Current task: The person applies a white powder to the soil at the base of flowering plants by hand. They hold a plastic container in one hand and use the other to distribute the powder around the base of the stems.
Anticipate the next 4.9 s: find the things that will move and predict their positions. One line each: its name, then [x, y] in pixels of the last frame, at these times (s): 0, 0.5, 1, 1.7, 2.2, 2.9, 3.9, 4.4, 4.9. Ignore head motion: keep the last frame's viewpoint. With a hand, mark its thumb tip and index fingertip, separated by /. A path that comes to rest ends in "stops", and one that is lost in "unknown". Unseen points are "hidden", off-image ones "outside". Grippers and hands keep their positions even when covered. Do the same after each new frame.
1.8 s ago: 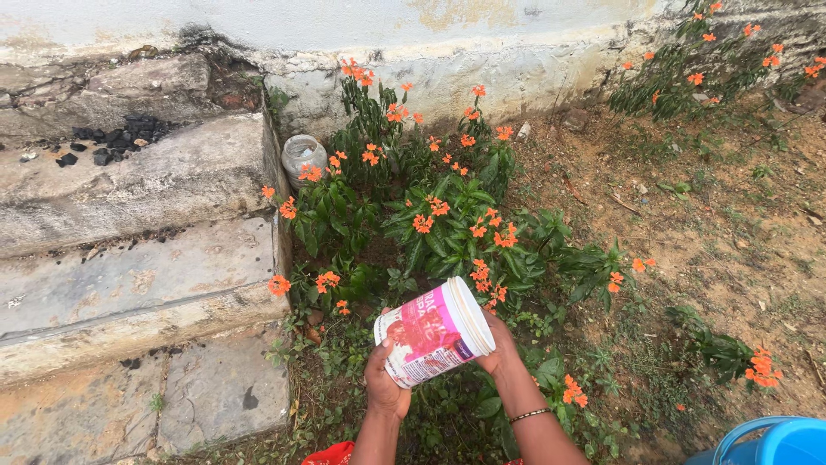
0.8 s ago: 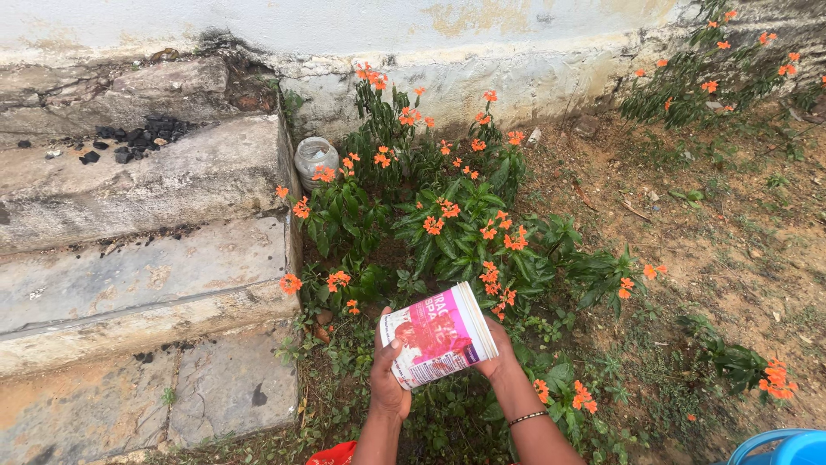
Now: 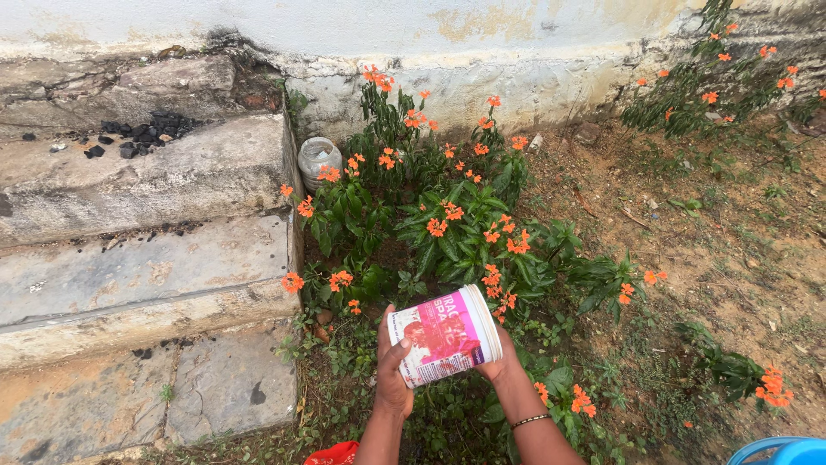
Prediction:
white plastic tub with pink label: [444, 336] [436, 325] [404, 318] [420, 328] [445, 332] [452, 342] [451, 343] [436, 328] [438, 328]
left hand: [406, 342]/[388, 310] [389, 335]/[406, 317] [346, 344]/[370, 309] [363, 346]/[388, 317] [391, 341]/[410, 316] [413, 349]/[402, 312] [408, 349]/[401, 310] [383, 338]/[405, 316] [386, 337]/[407, 316]
right hand: [481, 317]/[466, 314] [489, 308]/[474, 306] [610, 167]/[581, 156] [501, 321]/[490, 321] [502, 316]/[486, 313] [495, 314]/[479, 312] [496, 322]/[480, 314] [617, 212]/[613, 212] [552, 311]/[545, 316]

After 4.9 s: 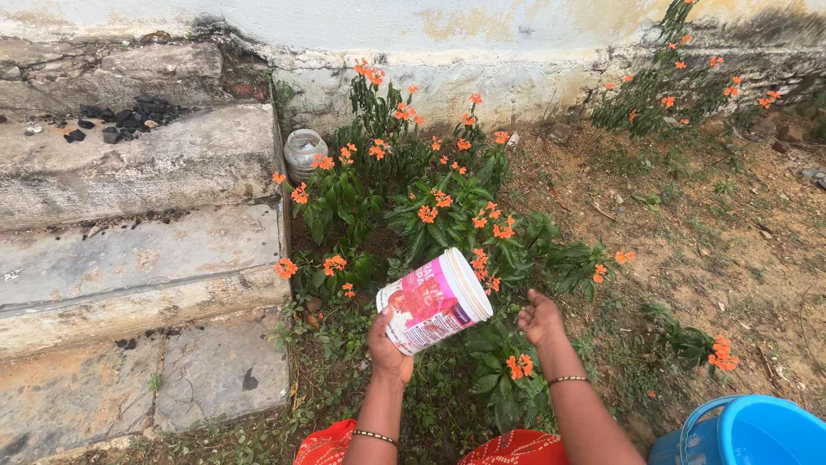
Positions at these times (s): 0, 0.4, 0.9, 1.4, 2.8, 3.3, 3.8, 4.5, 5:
white plastic tub with pink label: [434, 302] [434, 308] [438, 311] [441, 315] [444, 317] [448, 322] [438, 315] stops
left hand: [387, 311]/[403, 294] [388, 313]/[402, 299] [397, 314]/[395, 289] [405, 316]/[392, 290] [400, 313]/[413, 297] [406, 318]/[406, 296] [395, 315]/[402, 300] [399, 314]/[389, 293] [398, 315]/[383, 292]
right hand: [533, 290]/[527, 295] [482, 307]/[470, 303] [471, 302]/[458, 297] [472, 300]/[459, 295] [605, 221]/[603, 241] [477, 303]/[468, 295] [465, 298]/[455, 294] stops

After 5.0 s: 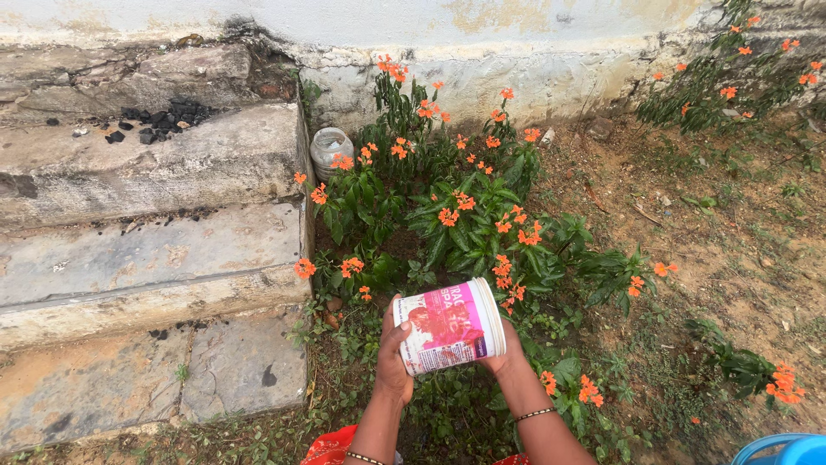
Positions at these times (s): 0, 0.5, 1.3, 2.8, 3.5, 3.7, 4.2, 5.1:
white plastic tub with pink label: [449, 327] [433, 308] [454, 354] [449, 380] [462, 343] [449, 326] [439, 330] [450, 335]
left hand: [408, 326]/[397, 300] [380, 318]/[405, 301] [438, 351]/[422, 323] outside [418, 346]/[388, 336] [402, 335]/[402, 334] [384, 339]/[409, 316] [415, 344]/[396, 309]
right hand: [485, 311]/[468, 304] [510, 268]/[501, 275] [456, 374]/[459, 352] [446, 393]/[451, 380] [468, 355]/[474, 343] [467, 342]/[475, 334] [500, 341]/[494, 320] [489, 319]/[476, 314]

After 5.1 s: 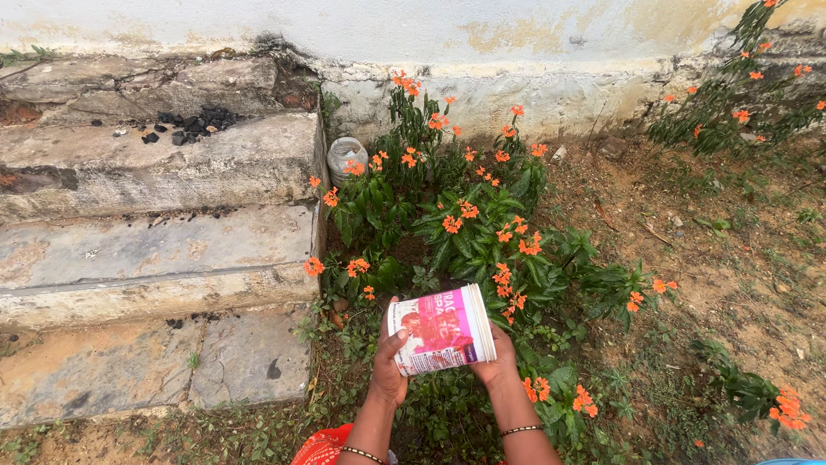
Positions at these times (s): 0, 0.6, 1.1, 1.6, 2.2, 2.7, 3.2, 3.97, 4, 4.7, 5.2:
white plastic tub with pink label: [441, 329] [438, 323] [417, 310] [421, 311] [431, 315] [437, 319] [441, 323] [442, 327] [442, 327] [413, 305] [393, 310]
left hand: [406, 333]/[393, 303] [397, 327]/[399, 306] [367, 320]/[392, 301] [370, 321]/[393, 302] [384, 323]/[404, 308] [393, 324]/[410, 311] [403, 324]/[395, 304] [407, 328]/[394, 299] [407, 328]/[394, 299] [369, 320]/[386, 303] [346, 330]/[365, 308]
right hand: [485, 321]/[473, 316] [491, 319]/[479, 311] [565, 182]/[551, 175] [508, 327]/[500, 322] [494, 314]/[484, 309] [485, 317]/[472, 313] [484, 321]/[472, 318] [486, 325]/[474, 324] [486, 324]/[475, 324] [520, 181]/[507, 181] [505, 273]/[497, 269]

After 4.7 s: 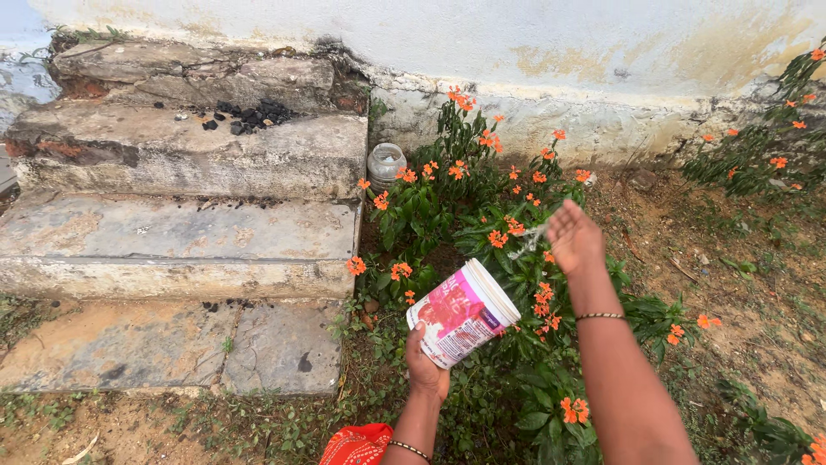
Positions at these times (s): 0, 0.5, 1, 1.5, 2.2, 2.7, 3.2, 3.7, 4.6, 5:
white plastic tub with pink label: [462, 314] [445, 317] [431, 322] [428, 329] [449, 346] [488, 356] [490, 355] [493, 344] [470, 321] [389, 287]
left hand: [420, 325]/[432, 310] [401, 332]/[414, 312] [384, 339]/[399, 315] [381, 344]/[397, 320] [401, 359]/[415, 336] [443, 360]/[450, 340] [448, 355]/[453, 337] [456, 340]/[444, 315] [419, 324]/[436, 307] [338, 318]/[352, 286]
right hand: [576, 204]/[561, 203] [549, 292]/[539, 287] [503, 357]/[499, 353] [492, 375]/[494, 365] [502, 388]/[503, 373] [533, 359]/[525, 356] [530, 348]/[516, 342] [516, 332]/[501, 326] [524, 312]/[519, 310] [482, 252]/[466, 247]

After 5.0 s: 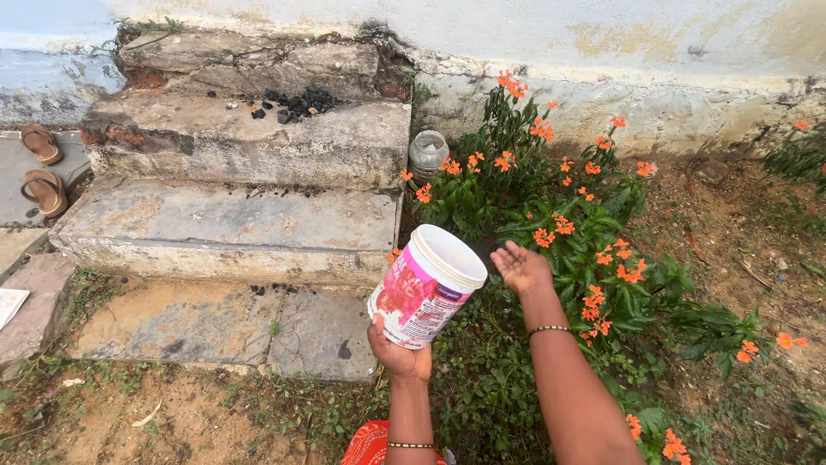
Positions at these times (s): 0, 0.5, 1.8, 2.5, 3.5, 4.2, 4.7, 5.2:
white plastic tub with pink label: [426, 287] [413, 281] [468, 308] [470, 310] [408, 284] [451, 298] [484, 327] [481, 317]
left hand: [374, 316]/[388, 284] [361, 311]/[374, 280] [425, 307]/[422, 275] [429, 310]/[418, 276] [357, 307]/[372, 280] [399, 303]/[419, 286] [444, 316]/[440, 287] [432, 307]/[447, 292]
right hand: [524, 251]/[508, 245] [516, 238]/[499, 228] [510, 311]/[497, 301] [508, 312]/[496, 293] [540, 177]/[524, 166] [511, 341]/[498, 340] [526, 333]/[511, 314] [529, 328]/[519, 316]

